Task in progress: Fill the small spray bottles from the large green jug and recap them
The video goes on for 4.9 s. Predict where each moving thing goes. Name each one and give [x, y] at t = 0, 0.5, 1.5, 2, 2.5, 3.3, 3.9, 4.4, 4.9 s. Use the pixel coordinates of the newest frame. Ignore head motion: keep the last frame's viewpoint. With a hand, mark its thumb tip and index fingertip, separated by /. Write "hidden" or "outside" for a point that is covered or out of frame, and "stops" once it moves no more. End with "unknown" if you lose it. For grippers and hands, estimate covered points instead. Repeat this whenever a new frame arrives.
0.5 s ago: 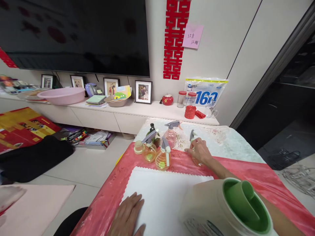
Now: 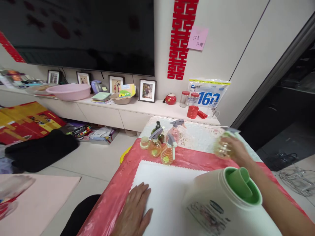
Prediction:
left hand: [147, 208]/[150, 191] [148, 207]/[152, 189] [139, 200]/[145, 182] [125, 230]/[135, 222] outside outside outside outside outside

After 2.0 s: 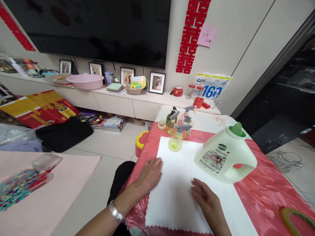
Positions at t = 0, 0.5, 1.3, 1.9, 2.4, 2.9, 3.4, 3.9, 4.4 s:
yellow-green ribbed spray bottle: [175, 142] [175, 142] [175, 142] [175, 142] [175, 142] [175, 142] [177, 139] [181, 172] [179, 179]
grey trigger spray head: [183, 129] [183, 129] [183, 129] [183, 129] [183, 129] [183, 129] [183, 128] [188, 158] [186, 163]
left hand: [158, 173]/[164, 170] [170, 174]/[171, 185] [162, 179]/[164, 206] [166, 178]/[167, 208] [167, 178]/[168, 207] [174, 167]/[172, 169] [185, 146]/[176, 130] [186, 178]/[181, 161] [185, 175]/[184, 166]
right hand: [194, 189]/[193, 181] [194, 184]/[187, 194] [194, 191]/[190, 212] [195, 190]/[190, 214] [195, 188]/[189, 213] [193, 187]/[187, 208] [195, 192]/[186, 207] [190, 186]/[191, 176] [178, 168]/[181, 166]

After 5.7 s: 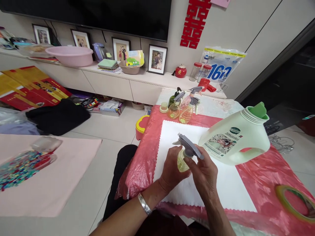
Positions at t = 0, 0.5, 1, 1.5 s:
grey trigger spray head: [189, 147] [186, 147] [210, 144] [186, 127]
left hand: [190, 165]/[187, 153] [190, 166]/[187, 153] [190, 169]/[182, 148] [183, 169]/[174, 147]
right hand: [186, 156]/[189, 146] [189, 156]/[189, 144] [204, 151]/[209, 140] [189, 128]/[191, 128]

